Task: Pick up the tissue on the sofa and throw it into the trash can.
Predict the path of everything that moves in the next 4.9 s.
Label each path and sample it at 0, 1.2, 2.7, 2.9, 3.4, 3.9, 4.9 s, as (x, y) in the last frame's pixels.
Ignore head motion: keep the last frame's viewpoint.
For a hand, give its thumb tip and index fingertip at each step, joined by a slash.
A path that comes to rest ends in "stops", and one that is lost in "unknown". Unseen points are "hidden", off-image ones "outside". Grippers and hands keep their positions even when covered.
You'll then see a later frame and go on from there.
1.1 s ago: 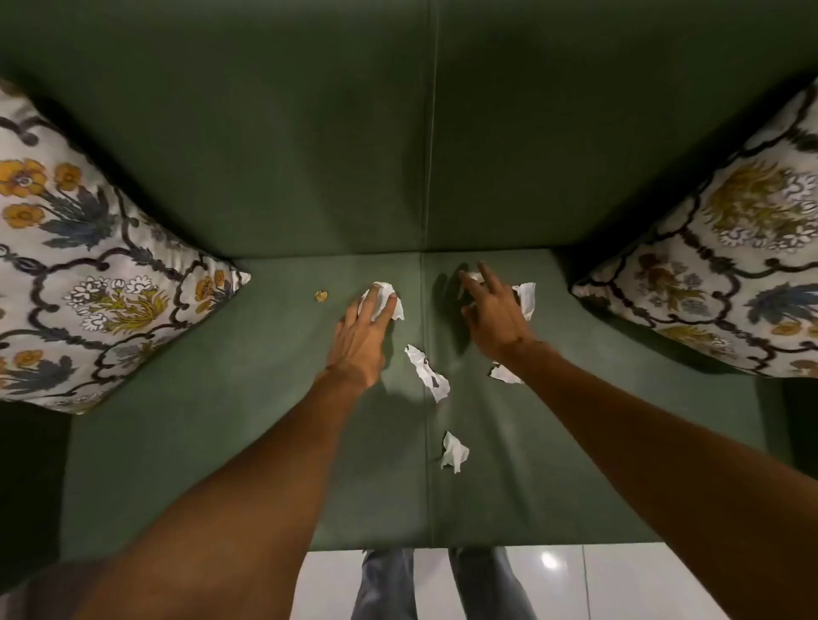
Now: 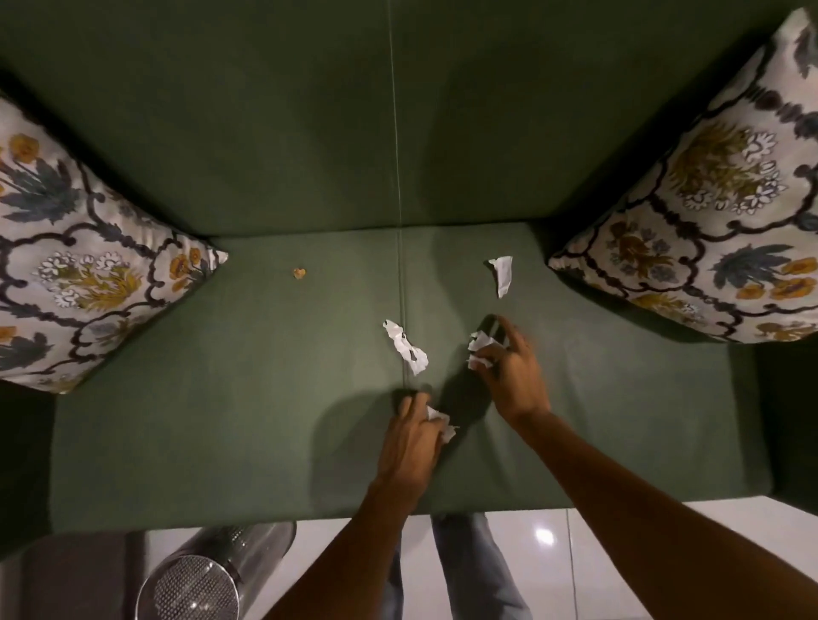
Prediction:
long twisted white tissue: (406, 346) (406, 346) (406, 346) (406, 346) (389, 356) (449, 326) (507, 306)
small folded white tissue: (501, 274) (501, 274) (501, 274) (501, 274) (501, 274) (501, 274) (448, 307)
small yellow scrap: (299, 272) (299, 272) (299, 272) (299, 272) (353, 281) (408, 290) hidden
left hand: (445, 426)/(446, 414) outside (311, 426)/(300, 411) (350, 378)/(343, 360) (309, 308)/(305, 263) (412, 294)/(412, 286) (450, 317)/(455, 312)
right hand: (475, 366)/(476, 352) outside (369, 414)/(363, 400) (406, 377)/(409, 350) (415, 363)/(402, 351) (463, 339)/(461, 332) (521, 325)/(520, 316)

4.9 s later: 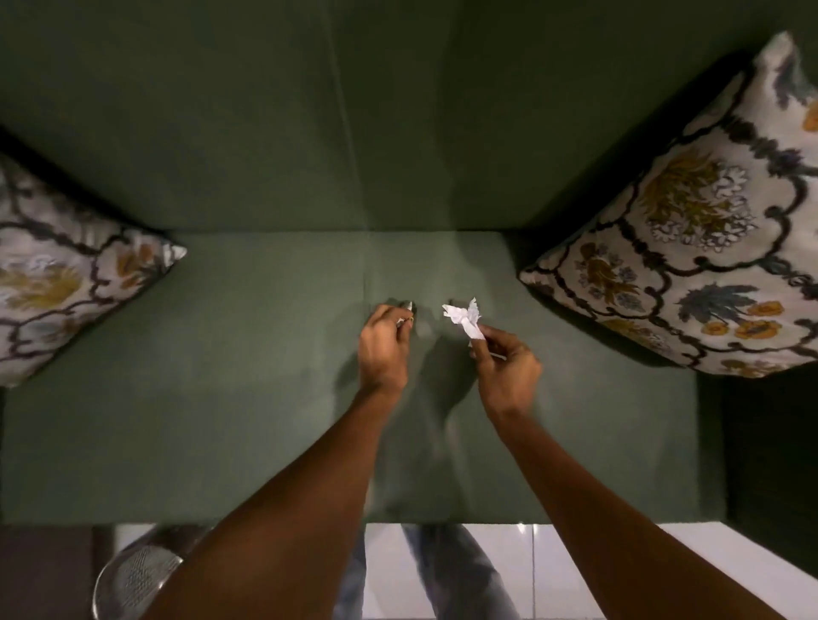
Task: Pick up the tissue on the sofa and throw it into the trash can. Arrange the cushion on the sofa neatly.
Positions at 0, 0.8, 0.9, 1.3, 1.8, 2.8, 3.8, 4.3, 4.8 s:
long twisted white tissue: (465, 318) (145, 523) (119, 568) outside hidden hidden hidden hidden hidden
small folded white tissue: (405, 316) (116, 579) (96, 619) hidden hidden hidden hidden hidden hidden
floral cushion with white edging: (64, 268) (64, 268) (64, 268) (64, 268) (64, 268) (64, 268) (126, 205) (86, 250) (86, 250)
left hand: (405, 327)/(411, 321) (110, 573)/(108, 565) (90, 604)/(89, 600) outside outside outside outside (165, 339)/(178, 345) (434, 285)/(388, 264)
right hand: (478, 340)/(478, 329) (169, 532)/(168, 526) (147, 571)/(143, 565) outside/(120, 605) outside/(135, 609) (42, 383)/(106, 318) (63, 291)/(163, 245) (191, 307)/(280, 267) (483, 305)/(543, 294)

